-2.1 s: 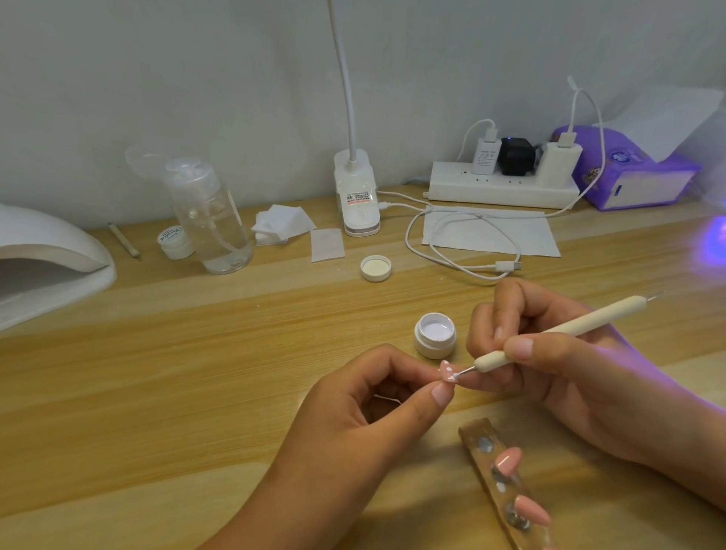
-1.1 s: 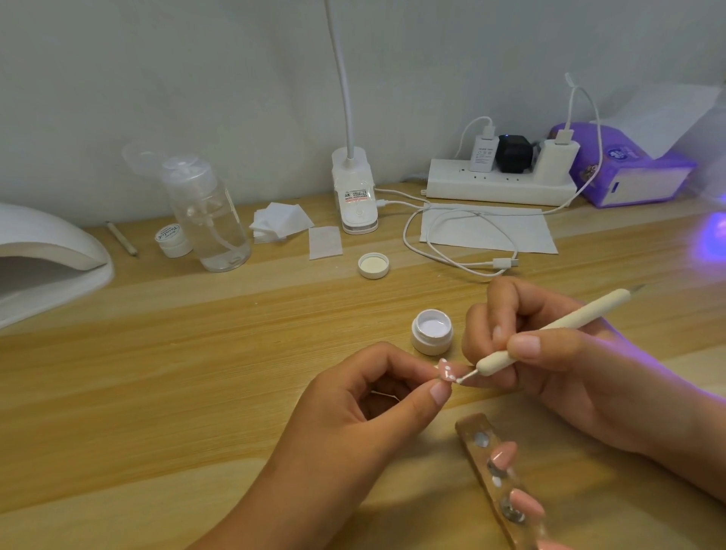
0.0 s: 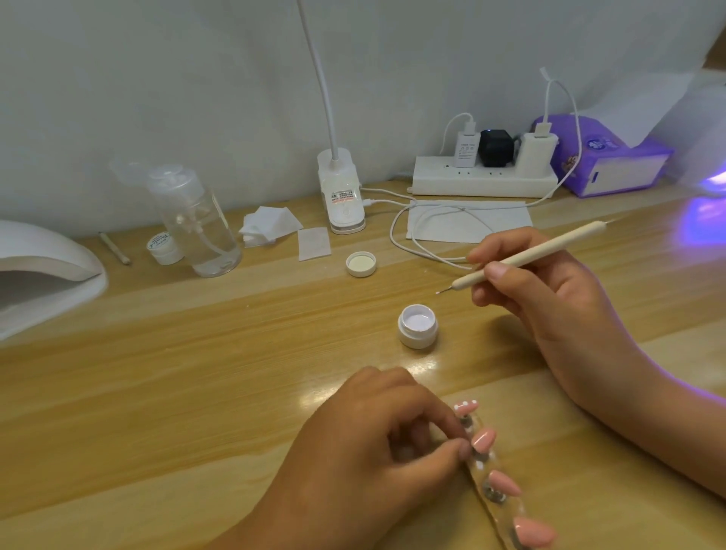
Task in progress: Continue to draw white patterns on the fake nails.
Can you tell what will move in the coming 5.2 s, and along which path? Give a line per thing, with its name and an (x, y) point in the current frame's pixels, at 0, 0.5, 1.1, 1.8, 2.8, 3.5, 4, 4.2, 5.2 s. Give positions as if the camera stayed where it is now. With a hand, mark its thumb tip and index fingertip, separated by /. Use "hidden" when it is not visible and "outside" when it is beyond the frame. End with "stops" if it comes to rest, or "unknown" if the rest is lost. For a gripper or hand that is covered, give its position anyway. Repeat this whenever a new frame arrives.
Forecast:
cream dotting pen: (529, 255) (496, 262) (468, 274) (517, 258) (513, 297) (509, 298) (509, 298) (508, 298) (474, 276)
pink fake nail on metal stand: (483, 442) (489, 437) (385, 324) (409, 347) (420, 361) (419, 362) (419, 361) (419, 363) (414, 358)
left hand: (480, 456)/(469, 438) (497, 436)/(494, 441) (397, 352)/(389, 343) (421, 369)/(420, 357) (435, 384)/(432, 373) (433, 387)/(433, 376) (433, 386)/(432, 375) (433, 385)/(432, 376) (429, 372)/(432, 370)
right hand: (486, 266)/(473, 261) (448, 284)/(434, 283) (437, 302)/(425, 304) (485, 279)/(481, 274) (468, 325)/(468, 327) (466, 326)/(463, 330) (469, 327)/(467, 327) (468, 328)/(467, 328) (437, 304)/(425, 290)

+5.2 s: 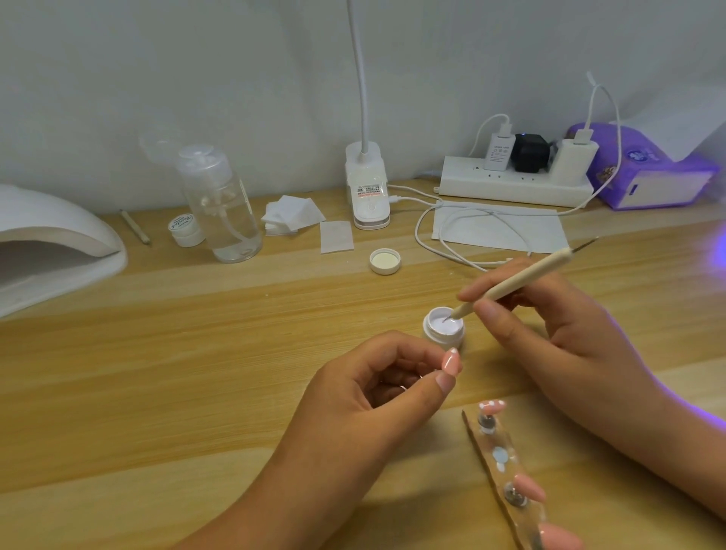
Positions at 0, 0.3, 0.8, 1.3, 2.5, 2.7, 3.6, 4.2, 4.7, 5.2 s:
cream dotting pen: (514, 282) (507, 286) (511, 283) (550, 260) (563, 312) (563, 312) (559, 313) (559, 313) (565, 294) (527, 266)
pink fake nail on metal stand: (450, 363) (450, 363) (453, 368) (451, 366) (453, 363) (454, 364) (453, 363) (454, 365) (456, 366) (440, 342)
left hand: (465, 379)/(466, 377) (469, 378)/(463, 378) (469, 387)/(464, 380) (467, 384)/(463, 381) (466, 386)/(460, 374) (467, 390)/(463, 380) (465, 392)/(464, 377) (466, 394)/(461, 379) (469, 397)/(464, 383) (449, 378)/(449, 356)
right hand: (472, 308)/(459, 293) (468, 310)/(455, 299) (474, 309)/(456, 299) (509, 280)/(490, 268) (511, 335)/(512, 332) (510, 340)/(513, 340) (506, 341)/(510, 340) (508, 339)/(508, 337) (508, 319)/(507, 307) (489, 283)/(470, 281)

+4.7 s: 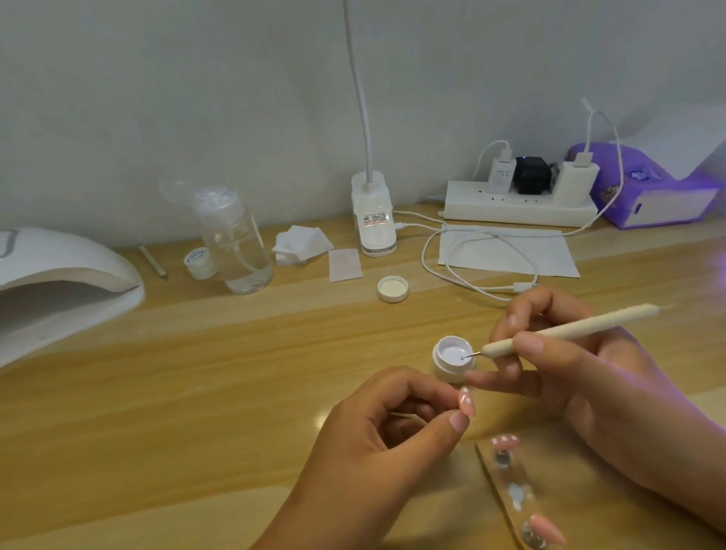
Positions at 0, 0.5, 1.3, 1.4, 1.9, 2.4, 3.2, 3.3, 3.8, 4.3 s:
cream dotting pen: (571, 330) (533, 298) (564, 285) (570, 283) (577, 336) (567, 341) (565, 345) stops
pink fake nail on metal stand: (466, 403) (449, 379) (459, 390) (464, 396) stops
left hand: (481, 435)/(475, 419) (459, 417)/(459, 391) (470, 414)/(471, 405) (473, 422)/(473, 409) (476, 416)/(476, 408) (465, 419)/(473, 411) (467, 420)/(475, 408) (467, 420)/(474, 409) (467, 420)/(476, 411) (472, 424)/(474, 413)
right hand: (515, 356)/(514, 341) (496, 316)/(477, 313) (527, 304)/(508, 291) (530, 300)/(521, 295) (513, 368)/(520, 356) (501, 374)/(521, 372) (512, 377)/(512, 375) (515, 379)/(512, 377) (514, 381)/(508, 377) (509, 388)/(508, 377)

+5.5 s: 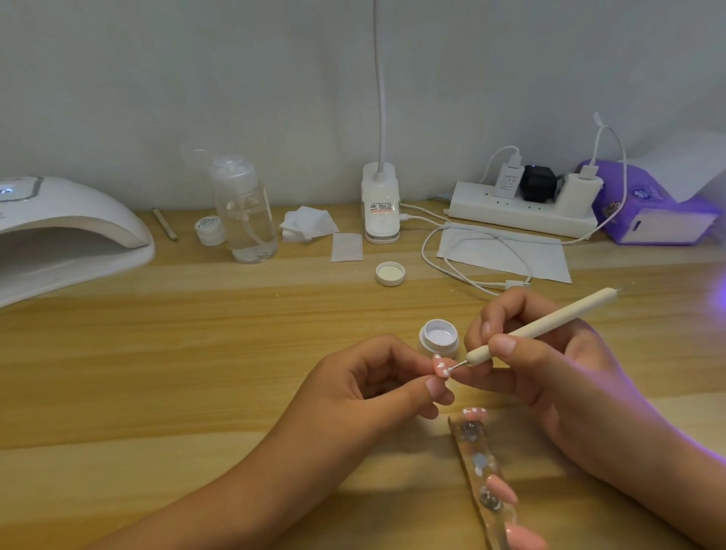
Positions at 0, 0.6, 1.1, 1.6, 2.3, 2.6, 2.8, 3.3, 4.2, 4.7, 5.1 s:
cream dotting pen: (541, 325) (536, 328) (541, 321) (538, 323) (536, 324) (541, 319) (542, 317) (538, 321) (537, 322) (549, 302) (557, 295)
pink fake nail on metal stand: (441, 366) (441, 367) (445, 373) (445, 373) (444, 373) (446, 374) (449, 375) (449, 377) (448, 377) (441, 365) (422, 360)
left hand: (439, 389)/(446, 381) (441, 391)/(448, 383) (447, 396)/(453, 384) (447, 396)/(452, 386) (447, 397)/(452, 388) (449, 397)/(455, 386) (449, 397)/(460, 387) (451, 399)/(461, 387) (456, 402)/(459, 389) (448, 386)/(445, 369) (444, 387)/(430, 380)
right hand: (493, 350)/(488, 349) (490, 353)/(489, 351) (480, 356)/(493, 348) (489, 350)/(491, 350) (490, 353)/(489, 349) (487, 351)/(492, 342) (495, 340)/(492, 338) (486, 342)/(493, 348) (484, 343)/(490, 350) (503, 307)/(510, 317) (513, 295)/(521, 302)

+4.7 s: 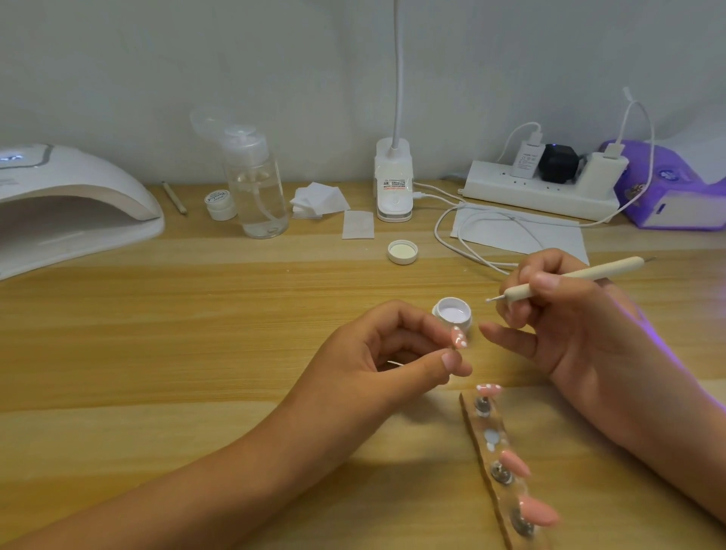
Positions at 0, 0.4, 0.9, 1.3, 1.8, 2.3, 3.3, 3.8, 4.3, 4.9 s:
cream dotting pen: (573, 278) (581, 271) (578, 272) (570, 275) (523, 261) (511, 268) (583, 293) (580, 302) (571, 304) (570, 306)
pink fake nail on metal stand: (458, 338) (440, 331) (512, 430) (499, 420) stops
pink fake nail on metal stand: (513, 465) (513, 465) (513, 465) (515, 464) (503, 413) (422, 306) (442, 328) (455, 347) (459, 353) (458, 353)
left hand: (464, 361)/(461, 343) (461, 360)/(447, 353) (514, 439)/(507, 430) (505, 467)/(532, 462) (499, 416)/(520, 408) (430, 325)/(443, 310) (461, 360)/(454, 335) (462, 374)/(470, 354) (464, 380)/(468, 366) (466, 376)/(468, 368)
right hand: (523, 283)/(531, 292) (534, 271)/(543, 278) (529, 269)/(536, 278) (508, 284)/(499, 265) (479, 289)/(472, 283) (475, 295)/(462, 290) (515, 304)/(524, 306) (513, 318)/(521, 322) (487, 328)/(522, 329) (492, 333)/(516, 332)

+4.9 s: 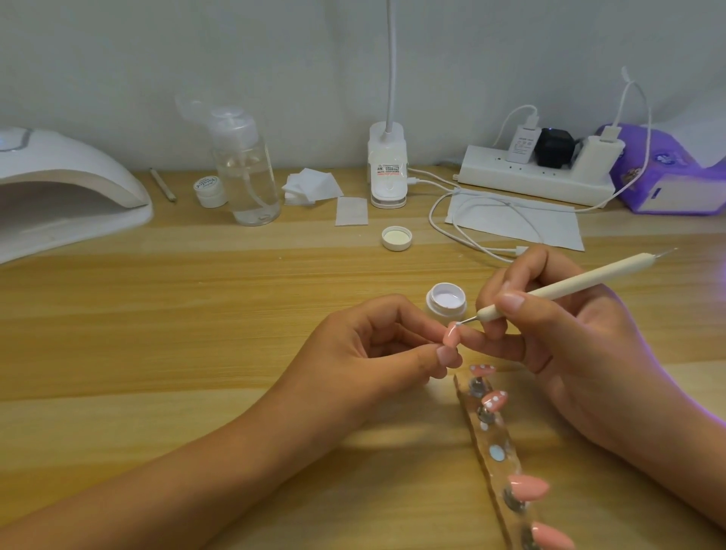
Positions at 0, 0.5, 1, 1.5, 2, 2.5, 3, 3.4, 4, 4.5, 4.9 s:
cream dotting pen: (565, 287) (563, 287) (563, 288) (562, 288) (564, 289) (556, 243) (510, 263) (577, 236) (545, 272) stops
right hand: (486, 316)/(510, 315) (480, 312)/(510, 315) (482, 312)/(511, 316) (488, 316)/(509, 315) (505, 311)/(514, 314) (508, 255)/(490, 244) (465, 277)/(458, 281) (531, 250)/(524, 240) (500, 302)/(506, 299) (494, 300)/(505, 301) (494, 300)/(503, 299)

